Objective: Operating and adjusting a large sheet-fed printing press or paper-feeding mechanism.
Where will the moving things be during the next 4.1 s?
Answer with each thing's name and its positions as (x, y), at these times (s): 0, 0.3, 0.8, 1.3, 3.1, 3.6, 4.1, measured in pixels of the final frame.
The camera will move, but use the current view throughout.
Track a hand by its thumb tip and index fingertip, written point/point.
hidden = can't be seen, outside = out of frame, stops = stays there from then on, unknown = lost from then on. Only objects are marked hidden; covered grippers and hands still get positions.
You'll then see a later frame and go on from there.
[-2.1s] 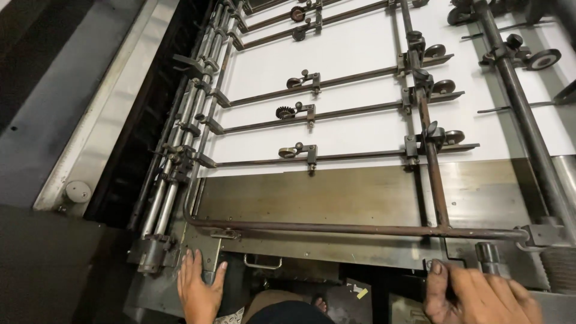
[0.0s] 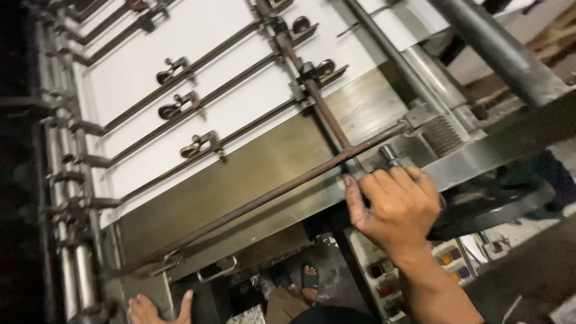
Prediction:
left hand: (189, 293)/(140, 295) (188, 285)/(135, 290) (186, 284)/(134, 287) (187, 278)/(136, 279) unknown
right hand: (352, 174)/(371, 190) (362, 178)/(376, 192) (370, 180)/(382, 195) (336, 171)/(359, 186) (364, 168)/(383, 186) (359, 164)/(377, 181) unknown

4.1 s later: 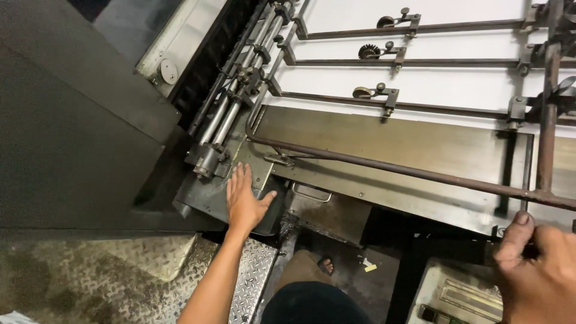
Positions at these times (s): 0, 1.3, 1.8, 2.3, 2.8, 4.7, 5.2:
left hand: (274, 194)/(245, 163) (274, 193)/(245, 164) (274, 193)/(246, 163) (275, 193)/(249, 162) (271, 190)/(248, 162) (199, 241)/(270, 241) outside

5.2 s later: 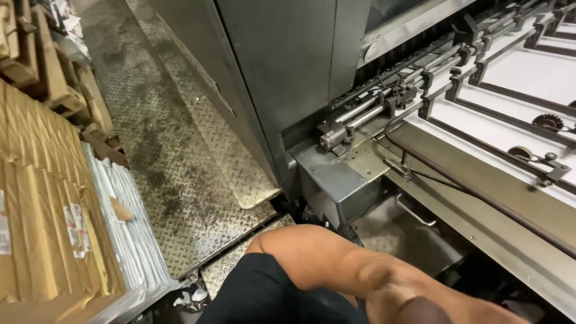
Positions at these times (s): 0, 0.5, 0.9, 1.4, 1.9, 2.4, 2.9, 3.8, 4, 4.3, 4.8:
left hand: (423, 247)/(493, 283) (457, 216)/(478, 235) (470, 212)/(502, 235) (400, 204)/(393, 191) (386, 210)/(386, 175) (386, 208)/(387, 168) (384, 207)/(386, 167) (378, 207)/(382, 169) (374, 206)/(377, 168) (363, 201)/(369, 165) (366, 203)/(370, 167)

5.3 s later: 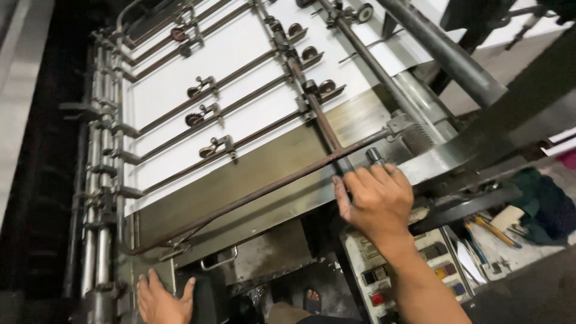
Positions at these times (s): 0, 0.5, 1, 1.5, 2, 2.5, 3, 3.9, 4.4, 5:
left hand: (192, 280)/(148, 270) (182, 290)/(132, 285) (180, 291)/(130, 287) (178, 291)/(130, 286) stops

